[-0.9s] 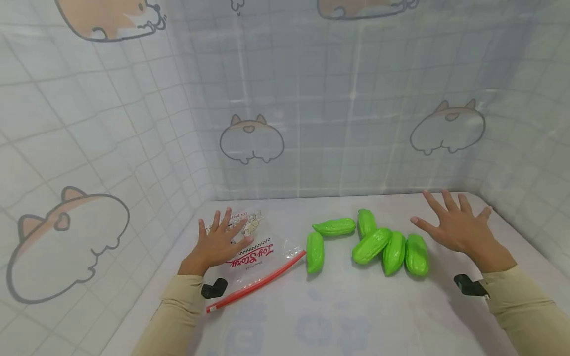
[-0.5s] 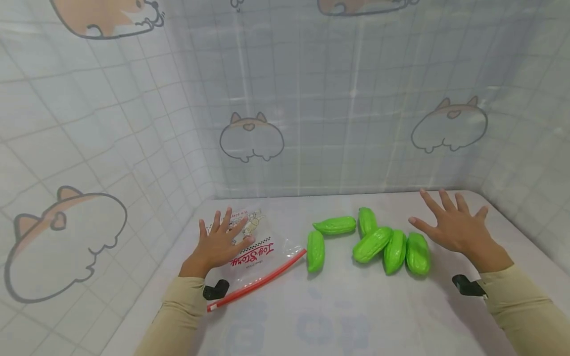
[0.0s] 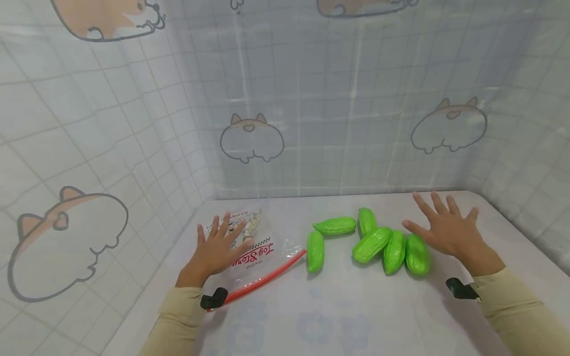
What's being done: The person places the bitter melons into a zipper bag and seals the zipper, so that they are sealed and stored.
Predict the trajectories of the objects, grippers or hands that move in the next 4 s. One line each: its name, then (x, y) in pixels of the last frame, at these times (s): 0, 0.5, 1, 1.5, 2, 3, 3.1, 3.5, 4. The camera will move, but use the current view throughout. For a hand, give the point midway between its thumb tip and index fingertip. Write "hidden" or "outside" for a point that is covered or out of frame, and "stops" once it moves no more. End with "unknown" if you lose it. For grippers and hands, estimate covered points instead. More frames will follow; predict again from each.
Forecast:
left hand: (234, 234) (235, 241) (237, 249) (241, 261) (247, 277) (250, 282) stops
right hand: (402, 208) (395, 214) (389, 218) (383, 225) (364, 230) (333, 235) (329, 238) (317, 245) (307, 248)

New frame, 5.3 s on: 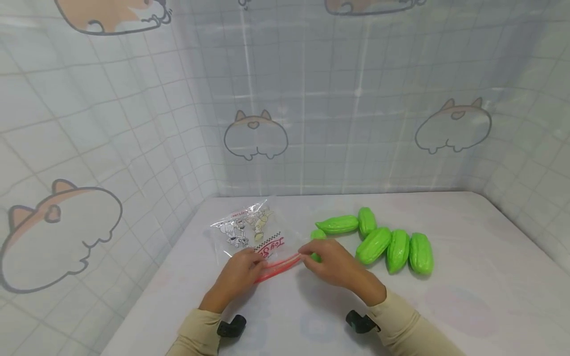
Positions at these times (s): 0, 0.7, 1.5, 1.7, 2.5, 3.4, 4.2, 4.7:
clear zipper bag with red seal: (259, 240) (261, 241) (262, 241) (263, 241) (267, 237) (269, 235) stops
left hand: (255, 267) (254, 262) (255, 260) (256, 261) (254, 263) (249, 267) (245, 252) (244, 246)
right hand: (289, 258) (281, 269) (277, 279) (275, 278) (274, 268) (275, 262) (274, 268) (274, 271)

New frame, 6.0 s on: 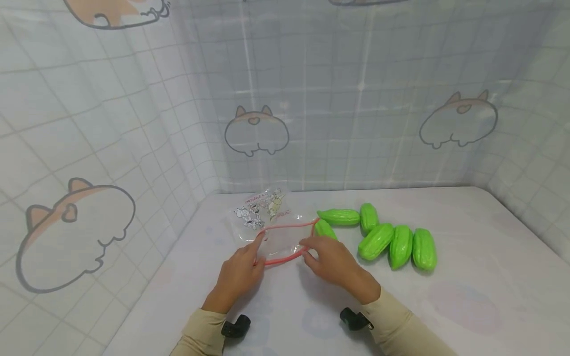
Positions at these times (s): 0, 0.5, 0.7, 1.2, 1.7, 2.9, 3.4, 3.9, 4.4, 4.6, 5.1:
green bitter melon: (326, 232) (326, 232) (326, 236) (328, 235) (328, 235) (330, 234) (332, 233) (333, 231) (335, 230) stops
right hand: (291, 252) (311, 239) (314, 238) (318, 241) (318, 243) (322, 241) (324, 236) (329, 237) stops

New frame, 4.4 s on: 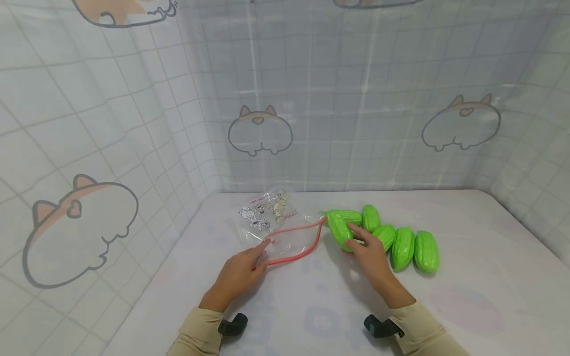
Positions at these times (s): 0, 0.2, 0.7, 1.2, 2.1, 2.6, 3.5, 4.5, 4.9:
green bitter melon: (340, 231) (342, 230) (343, 230) (339, 236) (336, 241) (329, 249) (320, 257) (307, 248) (303, 249)
right hand: (335, 234) (335, 233) (334, 235) (332, 243) (331, 247) (325, 252) (313, 259) (301, 249) (297, 250)

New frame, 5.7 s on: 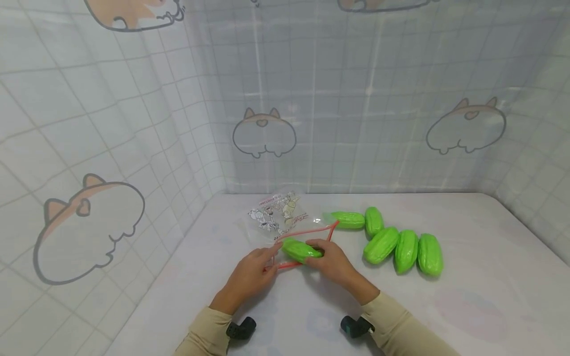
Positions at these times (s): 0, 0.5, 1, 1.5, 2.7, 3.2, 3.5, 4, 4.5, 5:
green bitter melon: (302, 251) (299, 250) (297, 249) (294, 247) (292, 244) (292, 244) (292, 242) stops
right hand: (294, 253) (292, 251) (290, 250) (287, 251) (289, 269) (283, 268) (281, 270) (280, 269) (287, 267) (315, 259)

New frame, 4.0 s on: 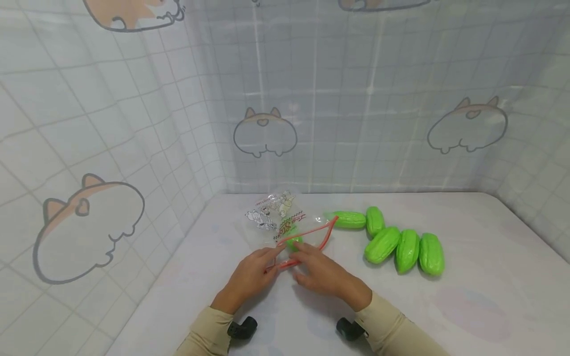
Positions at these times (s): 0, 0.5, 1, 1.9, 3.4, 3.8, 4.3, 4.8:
right hand: (281, 269) (288, 267) (315, 259) (368, 245) (430, 232) (431, 237) (427, 240) (424, 239)

